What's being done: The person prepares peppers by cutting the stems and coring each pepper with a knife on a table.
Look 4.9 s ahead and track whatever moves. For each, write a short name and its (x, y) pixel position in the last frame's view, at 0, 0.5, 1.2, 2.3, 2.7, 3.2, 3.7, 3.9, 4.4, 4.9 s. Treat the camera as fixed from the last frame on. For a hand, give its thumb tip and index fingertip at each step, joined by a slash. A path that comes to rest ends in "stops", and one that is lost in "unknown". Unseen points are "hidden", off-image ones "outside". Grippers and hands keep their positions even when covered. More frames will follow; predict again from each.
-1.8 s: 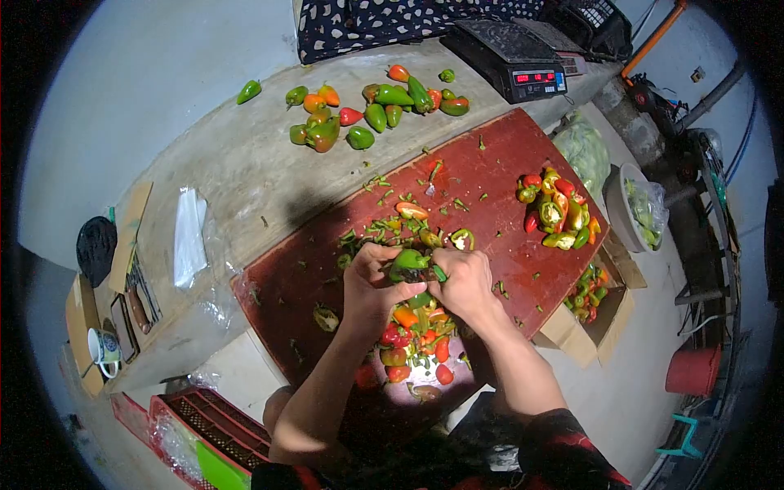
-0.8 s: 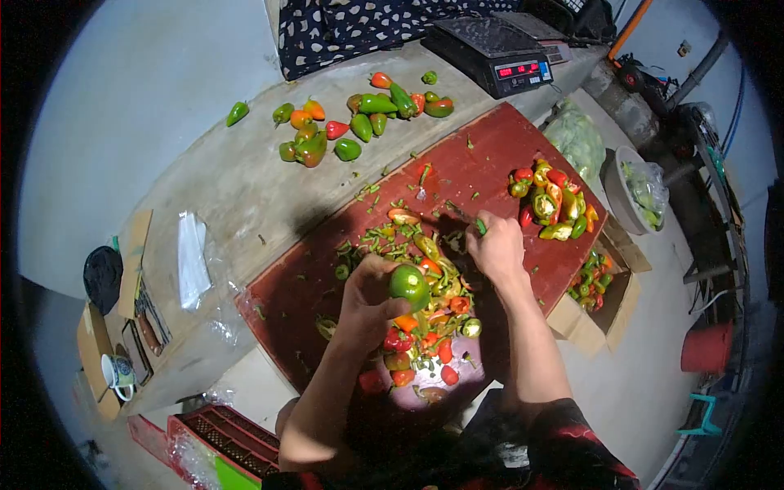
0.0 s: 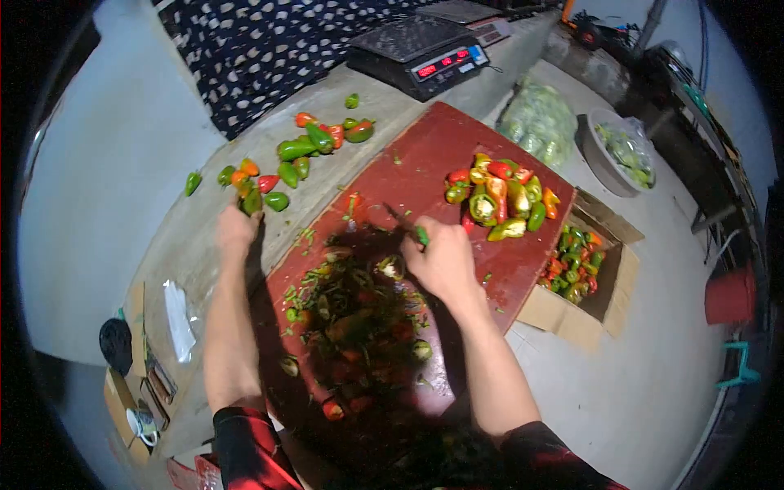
green-handled knife: (409, 225) (385, 245) (353, 307) (359, 310) (361, 311) (355, 312) (365, 265) (350, 267) (325, 320) (446, 243)
small green pepper: (276, 312) (260, 320) hidden hidden hidden hidden hidden hidden (320, 339) (397, 284)
large green and orange pepper: (251, 202) (255, 281) (299, 317) (308, 332) (304, 334) (305, 338) (293, 338) (268, 316) (308, 313) (412, 245)
left hand: (254, 213)/(240, 197) (236, 291)/(239, 264) (306, 337)/(311, 290) (326, 357)/(316, 319) (322, 354)/(312, 324) (322, 356)/(308, 323) (315, 354)/(294, 315) (287, 328)/(282, 304) (294, 301)/(315, 289) (339, 323)/(337, 294)
right hand: (408, 241)/(418, 239) (386, 259)/(393, 253) (350, 315)/(353, 302) (363, 316)/(362, 304) (366, 316)/(364, 306) (359, 312)/(358, 304) (360, 273)/(370, 272) (326, 294)/(354, 297) (315, 358)/(296, 284) (402, 276)/(413, 217)

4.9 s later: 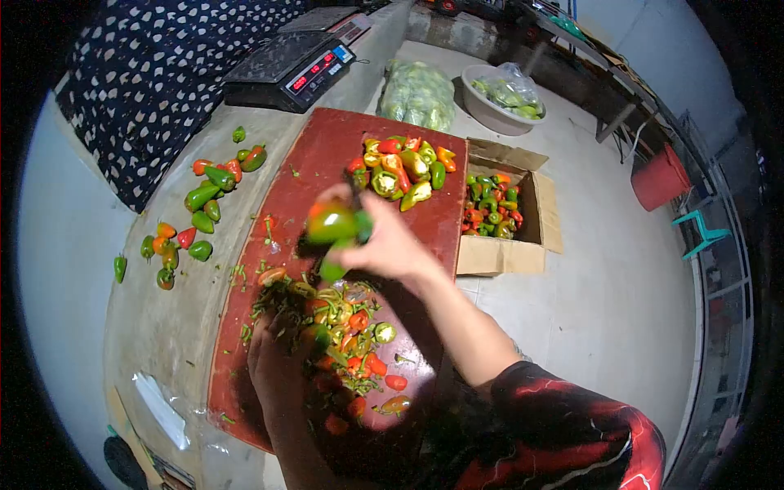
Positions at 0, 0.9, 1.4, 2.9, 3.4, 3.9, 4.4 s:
green-handled knife: (360, 213) (421, 161) (414, 169) (306, 313) (303, 304) (327, 236) (336, 225)
long green pepper: (220, 178) (220, 178) hidden (286, 328) (281, 328) (280, 332) (322, 260)
left hand: (299, 335)/(286, 308) (246, 289)/(245, 282) (223, 190)/(227, 163) (292, 332)/(285, 316) (285, 333)/(282, 314) (286, 341)/(277, 316) (317, 333)/(272, 295)
right hand: (333, 257)/(324, 203) (405, 180)/(411, 171) (396, 179)/(400, 174) (307, 310)/(311, 301) (302, 298)/(307, 290) (306, 268)/(328, 264) (324, 268)/(324, 241)

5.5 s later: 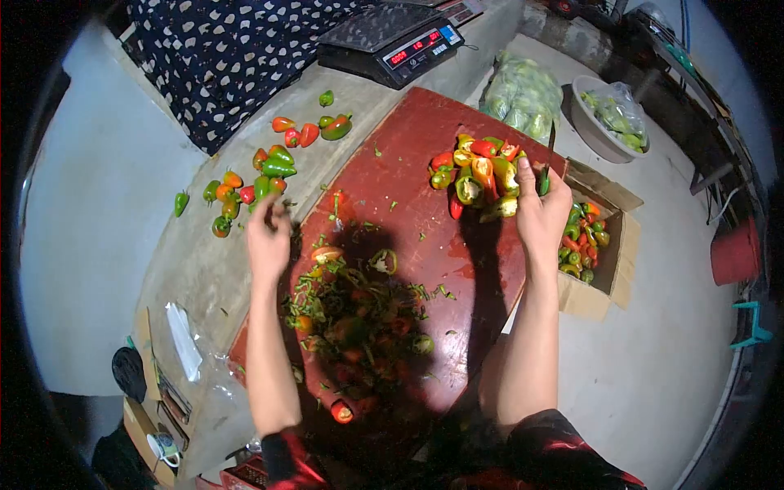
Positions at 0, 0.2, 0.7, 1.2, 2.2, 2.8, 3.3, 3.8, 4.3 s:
green-handled knife: (546, 165) (536, 165) (504, 179) (482, 188) (339, 345) (341, 339) (365, 272) (343, 302) (350, 313)
broad pointed green pepper: (278, 168) (285, 161) (284, 166) (330, 151) (323, 331) (336, 331) (323, 336) (325, 316) (310, 315)
left hand: (281, 214)/(278, 198) (284, 173)/(282, 153) (279, 178)/(279, 169) (333, 162)/(319, 140) (281, 331)/(306, 332) (289, 327)/(314, 332) (275, 325)/(304, 327) (283, 319)/(307, 303) (309, 335)/(278, 313)
right hand: (518, 159)/(523, 173) (509, 161)/(517, 179) (476, 174)/(489, 188) (455, 185)/(474, 196) (342, 344)/(336, 332) (335, 333)/(336, 326) (354, 277)/(367, 280) (322, 330)/(331, 320) (343, 320)/(353, 312)

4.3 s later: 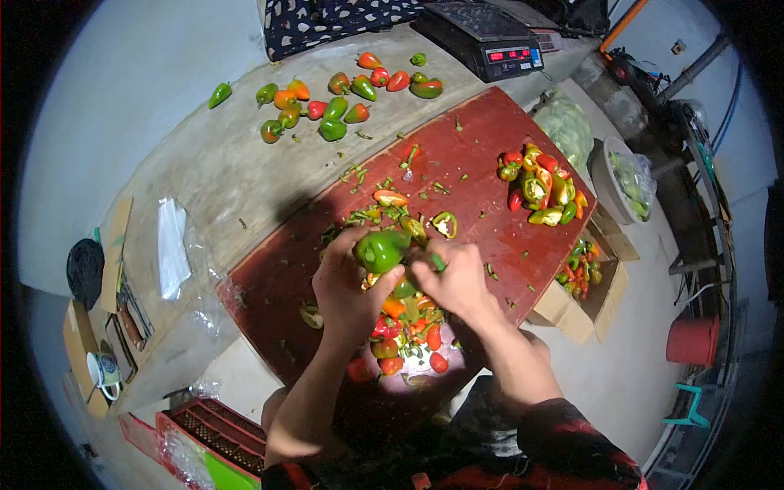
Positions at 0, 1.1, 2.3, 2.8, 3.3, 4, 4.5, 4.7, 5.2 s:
green-handled knife: (428, 260) (410, 271) (401, 279) (401, 268) (410, 255) (403, 273) (417, 244) (432, 219) (463, 218)
left hand: (396, 269)/(372, 233) (401, 276)/(373, 251) (390, 262)/(366, 250) (395, 270)/(366, 253) (403, 274)/(371, 256) (395, 269)/(366, 252) (404, 276)/(376, 256) (401, 274)/(374, 250) (394, 273)/(363, 233)
right hand: (418, 265)/(430, 260) (412, 268)/(425, 266) (396, 274)/(409, 269) (406, 265)/(417, 261) (409, 256)/(419, 251) (406, 270)/(415, 263) (414, 249)/(423, 246) (425, 227)/(434, 224) (417, 244)/(429, 232)

